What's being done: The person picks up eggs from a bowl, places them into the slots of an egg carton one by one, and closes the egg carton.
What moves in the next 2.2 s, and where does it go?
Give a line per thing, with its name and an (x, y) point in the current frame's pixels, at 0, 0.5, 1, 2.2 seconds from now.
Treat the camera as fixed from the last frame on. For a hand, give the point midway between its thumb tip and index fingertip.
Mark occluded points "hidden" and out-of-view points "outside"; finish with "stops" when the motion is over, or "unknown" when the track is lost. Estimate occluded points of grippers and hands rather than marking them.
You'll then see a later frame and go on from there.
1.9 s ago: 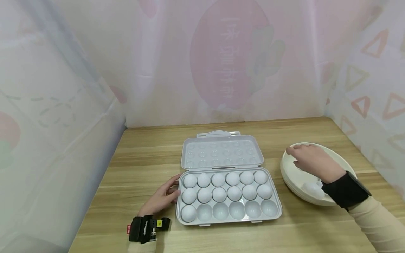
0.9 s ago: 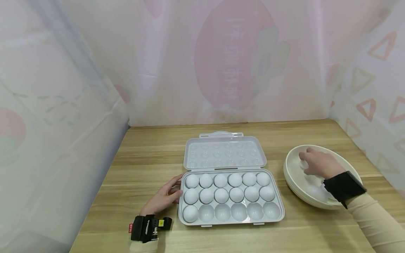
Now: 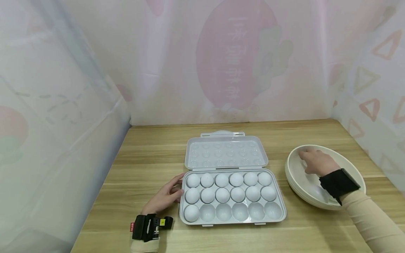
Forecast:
white egg: (304, 164) (308, 163) (309, 162) (271, 162)
right hand: (299, 165) (302, 161) (301, 161) (267, 162)

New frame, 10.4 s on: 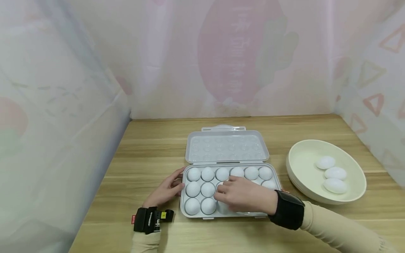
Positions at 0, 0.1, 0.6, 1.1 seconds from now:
white egg: (223, 198) (222, 201) (222, 206) (223, 207)

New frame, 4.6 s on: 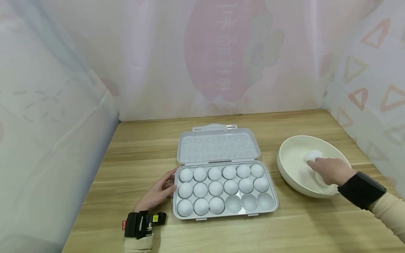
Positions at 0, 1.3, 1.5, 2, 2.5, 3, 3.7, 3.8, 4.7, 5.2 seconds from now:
white egg: (320, 178) (296, 171) (286, 174) (261, 189) (237, 200) (232, 204) stops
right hand: (311, 171) (294, 165) (282, 169) (259, 182) (235, 195) (228, 196) (228, 203) (229, 202) (272, 172) (288, 165)

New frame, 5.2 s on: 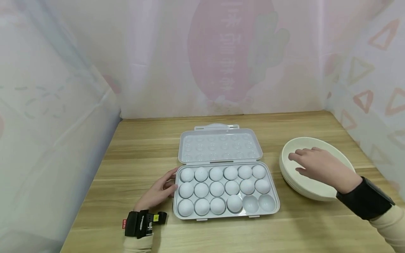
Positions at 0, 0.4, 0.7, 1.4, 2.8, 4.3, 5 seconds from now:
white egg: hidden hidden hidden (313, 162) (306, 155) (250, 203) (249, 202)
right hand: (291, 167) (298, 166) (302, 163) (304, 161) (305, 152) (243, 201) (241, 201)

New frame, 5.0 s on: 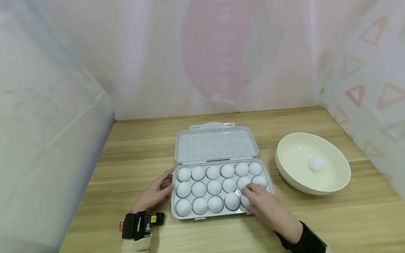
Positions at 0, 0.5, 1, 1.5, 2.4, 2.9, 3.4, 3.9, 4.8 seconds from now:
white egg: (316, 163) (316, 163) (316, 163) (316, 163) (317, 162) (322, 167) (324, 169) (321, 167) (304, 165)
right hand: (239, 199) (256, 194) (290, 180) (304, 163) (311, 159) (313, 159) (317, 164) (315, 164) (299, 165)

